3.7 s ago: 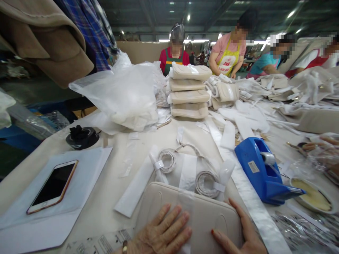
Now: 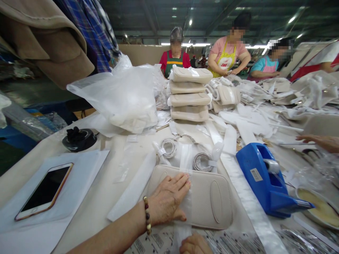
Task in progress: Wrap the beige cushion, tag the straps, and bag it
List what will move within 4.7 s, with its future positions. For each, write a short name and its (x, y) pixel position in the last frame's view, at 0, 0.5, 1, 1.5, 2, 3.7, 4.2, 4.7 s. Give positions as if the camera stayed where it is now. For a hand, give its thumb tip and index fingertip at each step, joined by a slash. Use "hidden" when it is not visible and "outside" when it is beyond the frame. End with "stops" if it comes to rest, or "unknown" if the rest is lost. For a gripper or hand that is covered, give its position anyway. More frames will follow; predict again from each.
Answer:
white translucent wrapping strip: hidden hidden (184, 207) (184, 206) (184, 192) hidden (184, 187) (184, 187)
piece of clear tape: hidden hidden hidden hidden hidden hidden (305, 242) (239, 213)
left hand: (183, 226)/(190, 185) (184, 227)/(189, 182) (184, 221)/(189, 183) (174, 210)/(190, 189) (174, 214)/(185, 207) unknown

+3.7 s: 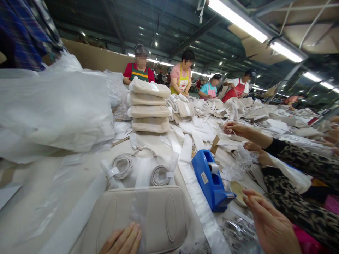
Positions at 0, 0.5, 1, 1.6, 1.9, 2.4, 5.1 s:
white translucent wrapping strip: hidden (134, 212) (112, 223) (105, 229) (105, 226) (103, 218) (108, 223)
piece of clear tape: hidden (235, 226) (191, 221) (134, 214) (134, 215) (129, 215) hidden
right hand: (244, 198)/(241, 197) (238, 222)/(239, 223) unknown

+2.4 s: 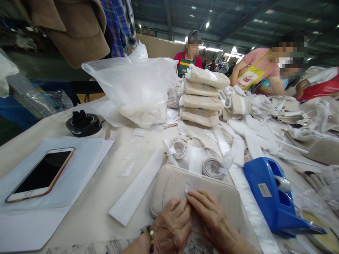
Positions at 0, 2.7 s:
white translucent wrapping strip: (191, 188) (197, 194)

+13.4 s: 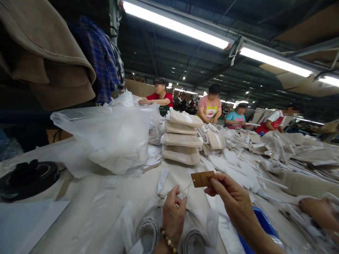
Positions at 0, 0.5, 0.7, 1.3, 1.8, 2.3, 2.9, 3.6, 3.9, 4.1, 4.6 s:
brown paper tag with string: (203, 179) (205, 184) (209, 183) (212, 188) (204, 189) (199, 192) (181, 214) (204, 217) (201, 218) (199, 214) (185, 212)
left hand: (184, 198)/(179, 187) (188, 202)/(190, 201) (184, 198)/(186, 201) (178, 192)/(176, 198) (179, 192)/(177, 199) (180, 192)/(178, 193) (171, 194)/(169, 189) (166, 193)/(164, 187) (164, 192)/(163, 187) (164, 192)/(163, 187) (156, 195)/(155, 188)
right hand: (212, 179)/(210, 178) (215, 183)/(211, 183) (217, 184)/(215, 184) (216, 191)/(219, 193) (208, 194)/(211, 195) (207, 194)/(205, 193) (188, 219)/(181, 198) (209, 220)/(204, 208) (211, 225)/(203, 214) (206, 218)/(202, 211) (189, 206)/(182, 202)

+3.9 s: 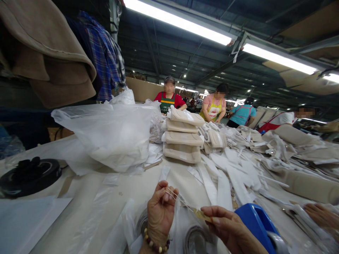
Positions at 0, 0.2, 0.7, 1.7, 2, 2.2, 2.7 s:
brown paper tag with string: (203, 216) (201, 212) (187, 209) (225, 197) (207, 210) hidden hidden
left hand: (166, 190)/(165, 185) (166, 189)/(164, 184) (158, 192)/(156, 185) (182, 197)/(183, 192) (182, 201)/(188, 207) (181, 199)/(186, 203) (179, 197)/(183, 201)
right hand: (213, 222)/(205, 212) (208, 216)/(204, 209) (191, 204)/(184, 200) (225, 194)/(227, 199) (217, 194)/(216, 191) (196, 202)/(186, 194) (189, 191)/(189, 197)

